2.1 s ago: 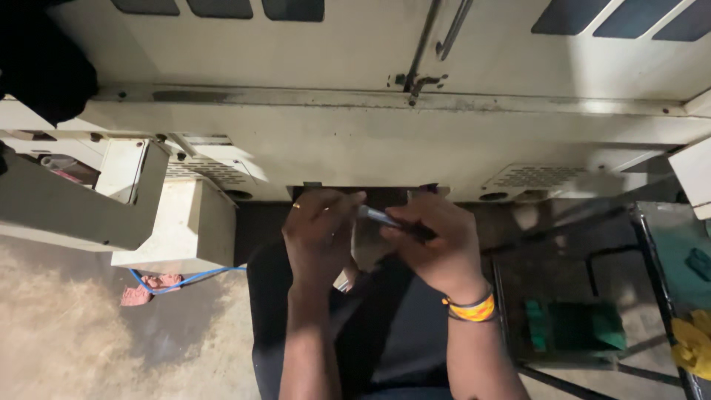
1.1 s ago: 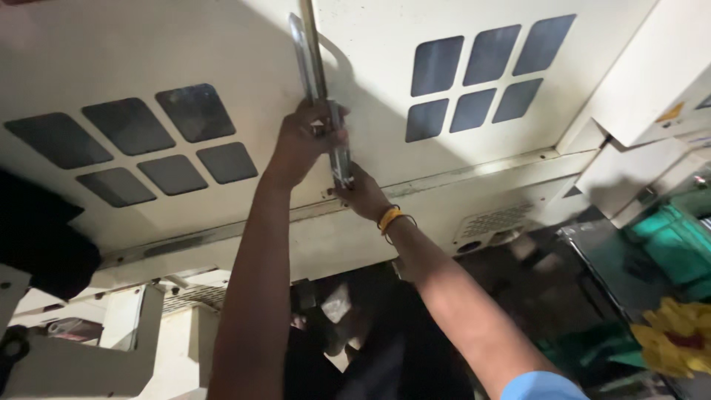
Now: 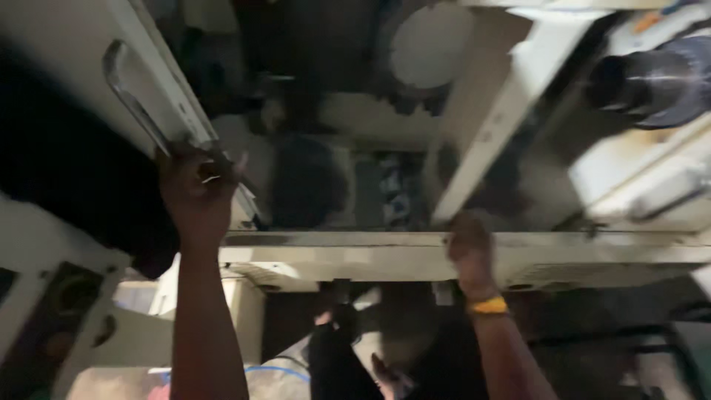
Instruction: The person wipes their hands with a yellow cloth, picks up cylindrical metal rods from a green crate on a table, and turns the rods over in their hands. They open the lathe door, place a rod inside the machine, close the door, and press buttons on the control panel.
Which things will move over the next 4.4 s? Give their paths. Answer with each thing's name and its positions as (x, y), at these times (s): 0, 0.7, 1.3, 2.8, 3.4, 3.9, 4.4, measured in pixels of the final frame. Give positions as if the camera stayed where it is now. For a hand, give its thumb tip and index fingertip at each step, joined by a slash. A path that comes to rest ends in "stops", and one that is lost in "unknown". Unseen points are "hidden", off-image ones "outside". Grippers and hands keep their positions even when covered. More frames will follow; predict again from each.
left sliding lathe door: (78, 78) (65, 50) (89, 56) (115, 56) hidden hidden (368, 109)
cylindrical metal rod: (228, 167) (199, 172) (212, 176) (219, 154) hidden hidden (495, 187)
cylindrical metal rod: hidden (262, 73) (280, 82) (487, 262) outside outside outside
left hand: (240, 168)/(221, 156) (222, 174)/(210, 163) (234, 180)/(220, 167) (218, 164)/(204, 150) unknown
right hand: (474, 220)/(465, 221) (263, 80)/(273, 77) (299, 60)/(281, 65) (476, 259)/(475, 261) outside (634, 335)/(639, 325) (470, 225)/(484, 200)

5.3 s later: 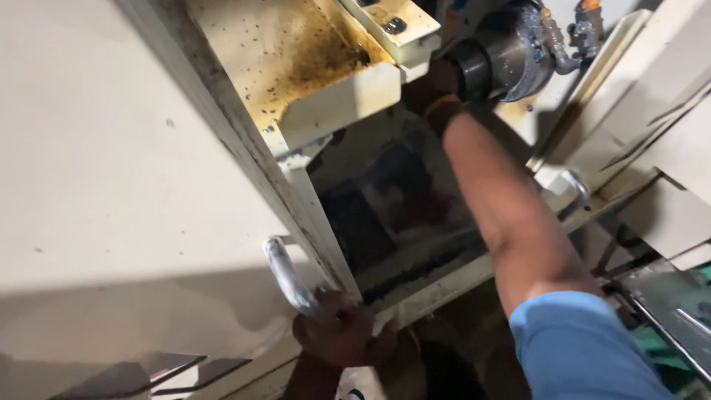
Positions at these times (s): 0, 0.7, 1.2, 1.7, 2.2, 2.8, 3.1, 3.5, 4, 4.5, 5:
left sliding lathe door: (122, 211) (116, 212) (113, 231) (93, 248) (130, 286) outside stops
right sliding lathe door: (644, 100) (644, 100) (644, 100) (644, 100) (644, 100) (585, 103) (493, 188) (447, 203) (390, 168) (396, 141) (428, 184)
cylindrical metal rod: hidden hidden hidden hidden hidden hidden hidden (448, 230) (371, 270) (465, 299) (563, 330)
left hand: (390, 314)/(361, 322) (385, 308)/(363, 319) (382, 308)/(364, 322) (366, 309)/(347, 323) (365, 295)/(348, 299) outside outside outside outside (393, 286)/(260, 232) (356, 260)/(295, 219)
right hand: (397, 71)/(401, 62) (385, 115)/(393, 98) (412, 98)/(414, 96) (418, 87)/(417, 89) (383, 144)/(396, 131) (550, 178)/(521, 169) (480, 199)/(474, 214) (428, 250)/(439, 228) (360, 290)/(362, 264) (345, 302)/(353, 259) (378, 339)/(368, 287)

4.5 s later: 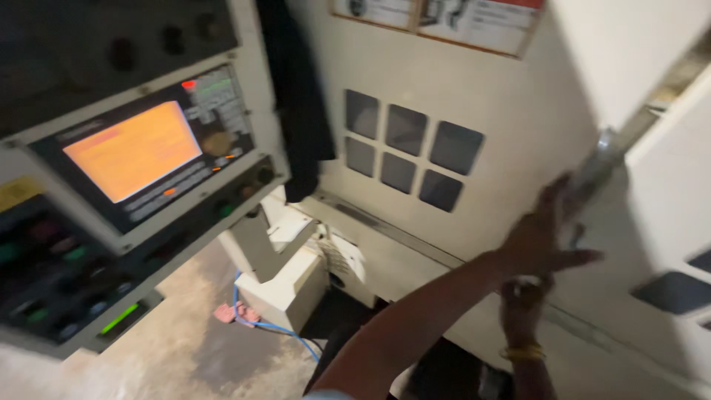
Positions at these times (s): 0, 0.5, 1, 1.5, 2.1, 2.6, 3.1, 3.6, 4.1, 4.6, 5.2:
right sliding lathe door: (661, 233) (598, 285) stops
cylindrical metal rod: (596, 372) outside outside outside outside outside outside outside outside outside outside
left hand: (600, 259)/(567, 166) (566, 248)/(568, 188) (532, 252)/(500, 219) outside outside outside outside outside outside outside outside
right hand: (505, 279)/(539, 264) (511, 312)/(537, 282) outside outside outside outside outside outside outside outside outside

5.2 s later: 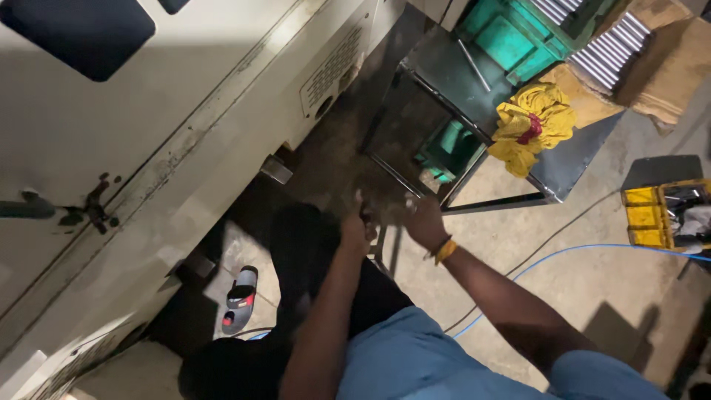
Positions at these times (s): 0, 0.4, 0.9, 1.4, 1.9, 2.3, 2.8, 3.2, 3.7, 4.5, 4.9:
cylindrical metal rod: (474, 64) (469, 52) (459, 81) (386, 211) (384, 219) (388, 223) (405, 225) (407, 209) (471, 151) outside outside
cylindrical metal rod: (411, 204) (478, 64) (443, 143) (410, 216) (404, 220) (405, 222) (405, 226) (403, 213) (474, 128) outside outside
small black snap gauge: (366, 213) (364, 213) (362, 211) (371, 214) (372, 216) (376, 222) (387, 229) (385, 221) (473, 68) stops
left hand: (359, 194)/(371, 205) (356, 192)/(365, 204) (354, 191)/(364, 200) (363, 197)/(374, 196) (367, 198)/(380, 204) (371, 198)/(380, 208) (390, 213)/(393, 224) (372, 201)/(380, 216) (364, 200)/(384, 211) (356, 203)/(369, 207) (347, 204)/(361, 206)
right hand: (389, 207)/(397, 210) (470, 64)/(475, 50) (444, 94)/(445, 72) (400, 223)/(400, 214) (395, 224)/(397, 225) (391, 232)/(406, 235) (391, 240)/(392, 242) (388, 216)/(394, 214) (462, 113)/(450, 114) outside outside

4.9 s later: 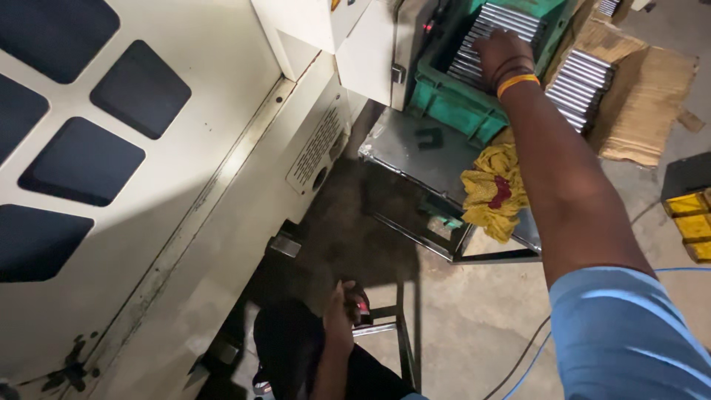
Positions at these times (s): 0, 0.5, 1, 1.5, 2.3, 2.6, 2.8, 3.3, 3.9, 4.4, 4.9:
yellow cloth: (494, 191) (494, 191) (505, 187) (340, 320) (356, 342) (360, 330) (336, 342) (325, 323) (336, 313) (317, 319) (307, 300)
left hand: (337, 288)/(353, 286) (333, 291)/(351, 289) (347, 293)/(361, 290) (336, 303)/(353, 289) (353, 303)/(365, 289) (353, 291)/(370, 290) (328, 291)/(352, 283) (310, 308)/(291, 318) (339, 283)/(343, 269) (330, 287)/(342, 276) (316, 296)/(329, 282)
right hand: (479, 56)/(468, 39) (489, 55)/(481, 46) (478, 200)/(499, 171) (336, 334)/(332, 330) (313, 308)/(321, 265) (317, 265)/(312, 259) (301, 306)/(298, 279) (309, 367)/(298, 322) (354, 342)/(355, 331) (330, 349)/(333, 341) (289, 309)/(290, 282)

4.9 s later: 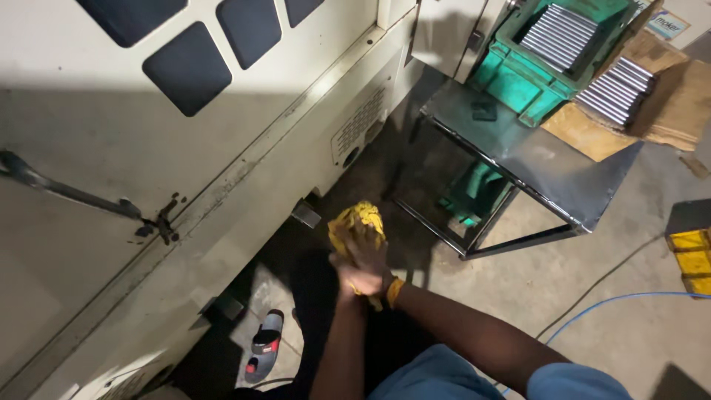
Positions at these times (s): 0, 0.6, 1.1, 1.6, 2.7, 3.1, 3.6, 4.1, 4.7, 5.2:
yellow cloth: (358, 228) (368, 243) (348, 235) (379, 257) (374, 222) (360, 235) (371, 243) (348, 236) (350, 233) (370, 244)
left hand: (357, 237)/(369, 229) (362, 237)/(373, 228) (336, 222)/(356, 214) (376, 228)/(388, 233) (363, 228)/(387, 224) (353, 228)/(371, 217) (368, 235)/(375, 229) (348, 232)/(352, 219) (361, 228)/(367, 226) (368, 231)/(375, 221)
right hand: (336, 237)/(342, 213) (341, 206)/(344, 213) (343, 270)/(337, 256) (361, 202)/(358, 205) (380, 200)/(378, 194) (365, 234)/(359, 199) (353, 203)/(361, 179) (344, 247)/(351, 227) (346, 235)/(359, 203) (373, 193)/(355, 205)

